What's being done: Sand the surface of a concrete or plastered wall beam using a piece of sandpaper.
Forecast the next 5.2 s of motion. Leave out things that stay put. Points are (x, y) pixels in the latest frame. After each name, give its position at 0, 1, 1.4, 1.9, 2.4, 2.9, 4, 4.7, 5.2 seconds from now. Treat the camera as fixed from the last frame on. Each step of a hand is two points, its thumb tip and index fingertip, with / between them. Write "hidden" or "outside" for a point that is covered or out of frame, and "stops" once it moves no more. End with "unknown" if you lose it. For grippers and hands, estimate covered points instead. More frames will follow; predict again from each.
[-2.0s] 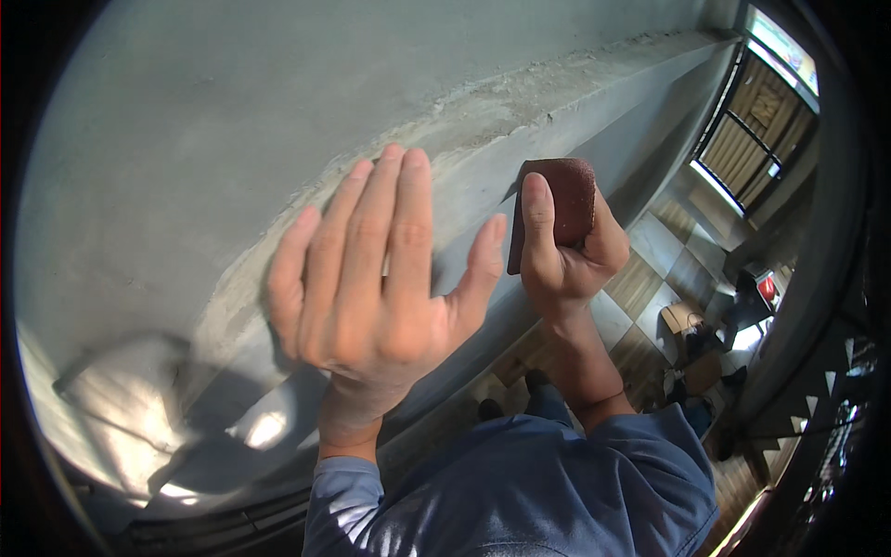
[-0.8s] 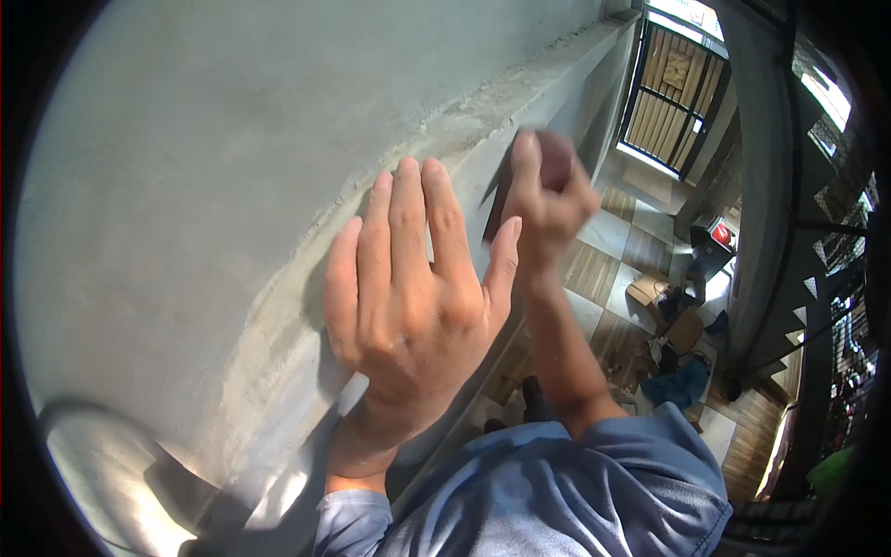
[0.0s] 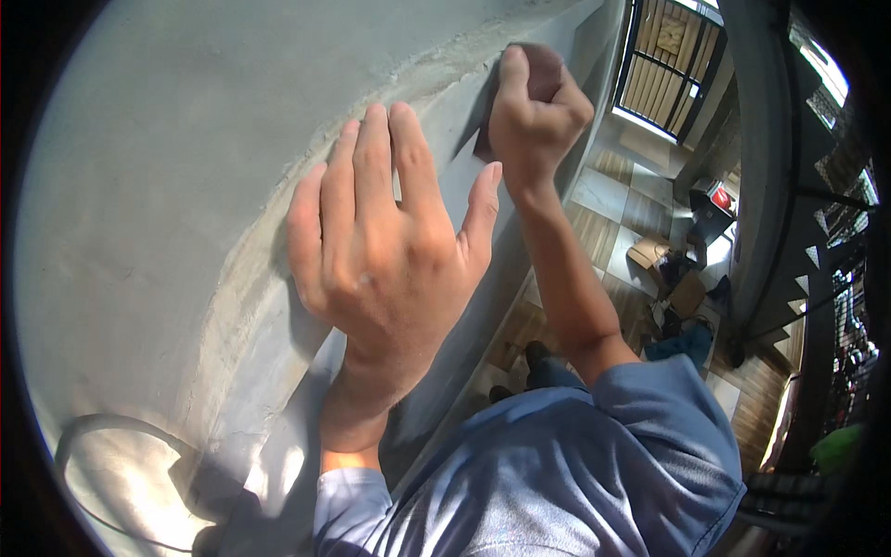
folded reddish-brown sandpaper: (536, 78) (461, 151) (451, 147) (507, 153) (506, 163) (517, 131) (526, 120) (524, 130) (489, 162)
left hand: (473, 161)/(398, 118) (376, 172)/(328, 150) (354, 155)/(324, 135) (361, 179)/(335, 156) (404, 93)/(409, 104) (475, 43)/(427, 87) (453, 53)/(400, 98) (473, 54)/(404, 101) (488, 44)/(418, 98)
right hand: (503, 63)/(496, 70) (449, 155)/(463, 176) (439, 141)/(450, 138) (484, 148)/(500, 163) (481, 149)/(487, 164) (487, 120)/(485, 125) (498, 108)/(492, 114) (496, 107)/(496, 110) (470, 130)/(485, 133)

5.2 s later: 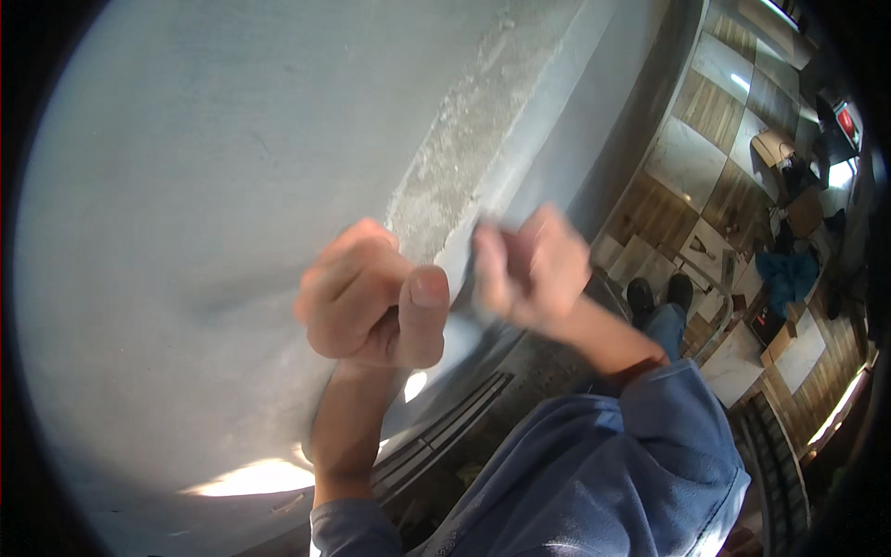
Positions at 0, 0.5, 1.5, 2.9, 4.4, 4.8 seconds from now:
folded reddish-brown sandpaper: (514, 255) (502, 266) (529, 253) (553, 205) (574, 158) (561, 166)
left hand: (448, 263)/(409, 305) (448, 259)/(411, 305) (402, 267)/(395, 322) (383, 264)/(394, 319) (460, 260)/(408, 309) (450, 258)/(405, 307)
right hand: (499, 204)/(515, 209) (498, 215)/(520, 229) (497, 233)/(507, 237) (516, 188)/(516, 185) (547, 124)/(542, 128) (527, 137)/(526, 136)

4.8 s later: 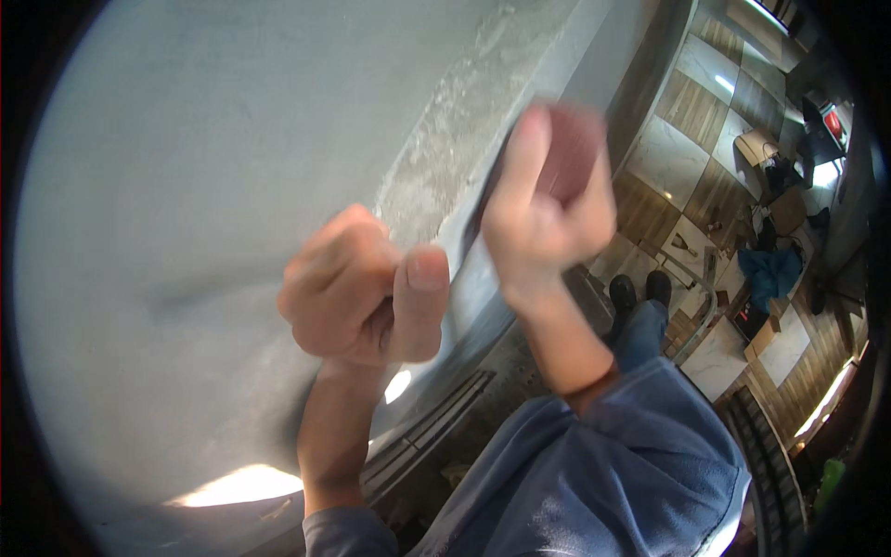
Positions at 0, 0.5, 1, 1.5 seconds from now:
folded reddish-brown sandpaper: (564, 153) (610, 100) (589, 129) (640, 113)
left hand: (450, 249)/(396, 303) (454, 239)/(390, 301) (429, 235)/(385, 304) (411, 213)/(385, 273)
right hand: (529, 123)/(527, 121) (557, 93)/(556, 92) (553, 86)/(557, 105) (627, 71)/(618, 77)

